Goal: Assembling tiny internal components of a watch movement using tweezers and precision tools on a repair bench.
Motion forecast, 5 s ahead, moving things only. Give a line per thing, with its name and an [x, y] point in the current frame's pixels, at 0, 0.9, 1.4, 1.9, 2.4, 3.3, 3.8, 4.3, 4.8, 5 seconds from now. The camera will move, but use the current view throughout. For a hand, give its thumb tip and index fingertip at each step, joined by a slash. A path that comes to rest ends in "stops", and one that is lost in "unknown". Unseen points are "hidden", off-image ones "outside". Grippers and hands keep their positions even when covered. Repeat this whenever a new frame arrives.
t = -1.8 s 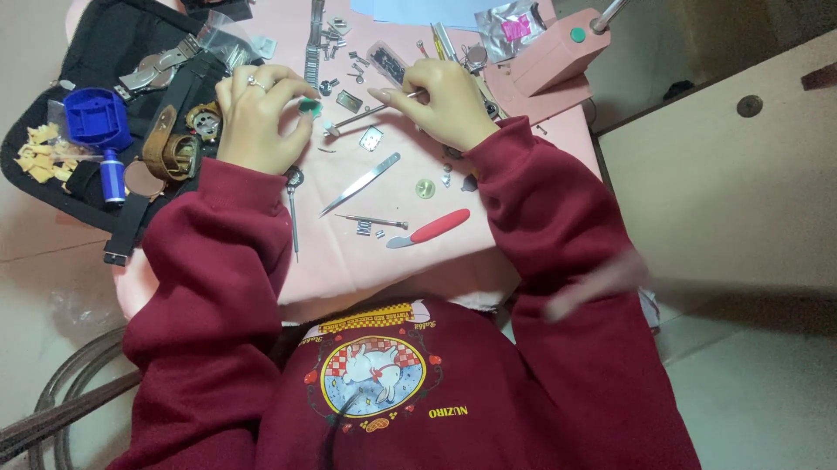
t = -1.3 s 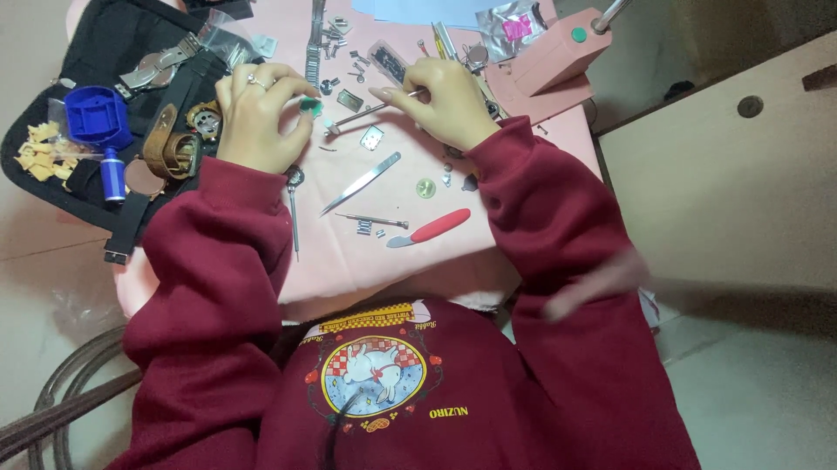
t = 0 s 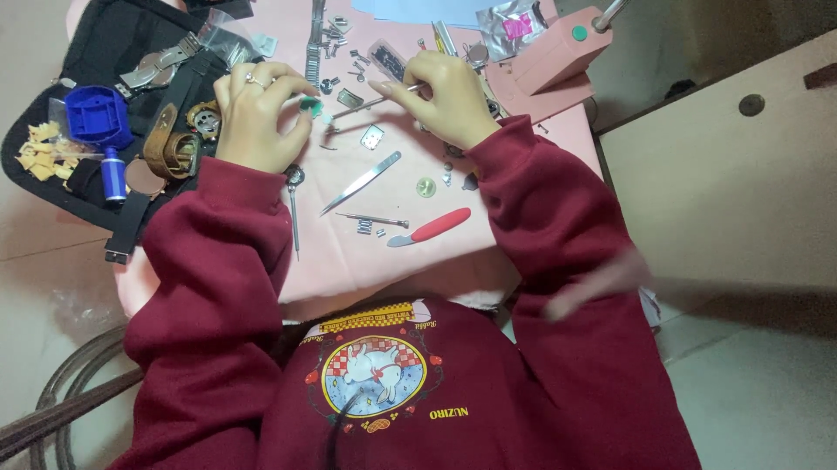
left hand: [303, 107]/[313, 100] [304, 107]/[315, 101] [304, 107]/[314, 102] [303, 109]/[314, 101] [303, 109]/[313, 101] [298, 109]/[313, 100] [298, 108]/[314, 101] [298, 115]/[305, 111] [311, 131]/[304, 129] [312, 133]/[305, 131]

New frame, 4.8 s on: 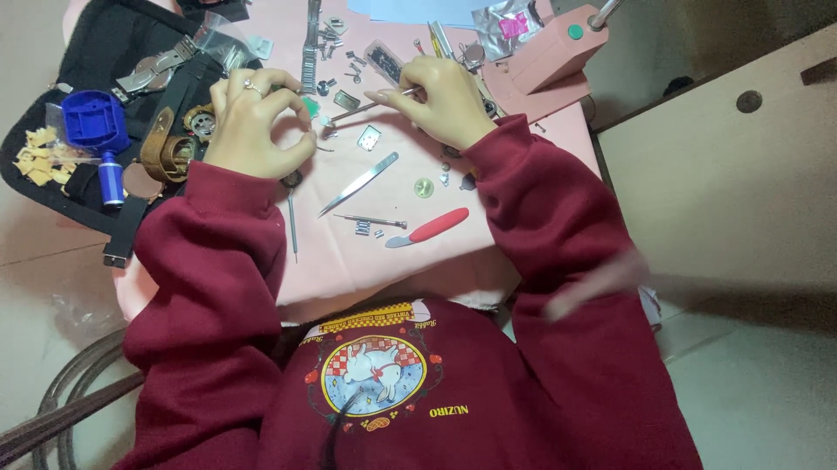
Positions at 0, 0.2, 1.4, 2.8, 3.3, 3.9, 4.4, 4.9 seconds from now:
left hand: [308, 133]/[301, 131] [309, 135]/[302, 133] [323, 140]/[315, 132] [323, 141]/[315, 131] [325, 140]/[315, 133] [319, 138]/[314, 135] [330, 143]/[318, 136] [323, 135]/[318, 135]

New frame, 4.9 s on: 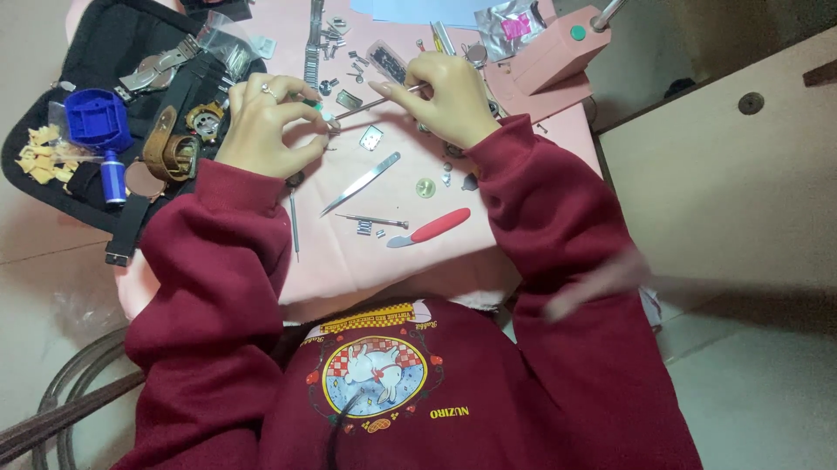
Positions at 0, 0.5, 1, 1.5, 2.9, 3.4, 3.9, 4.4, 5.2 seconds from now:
right hand: [378, 84]/[430, 97] [377, 87]/[428, 101] [378, 86]/[431, 105] [377, 89]/[431, 105] [376, 92]/[429, 106] [375, 91]/[426, 108] stops

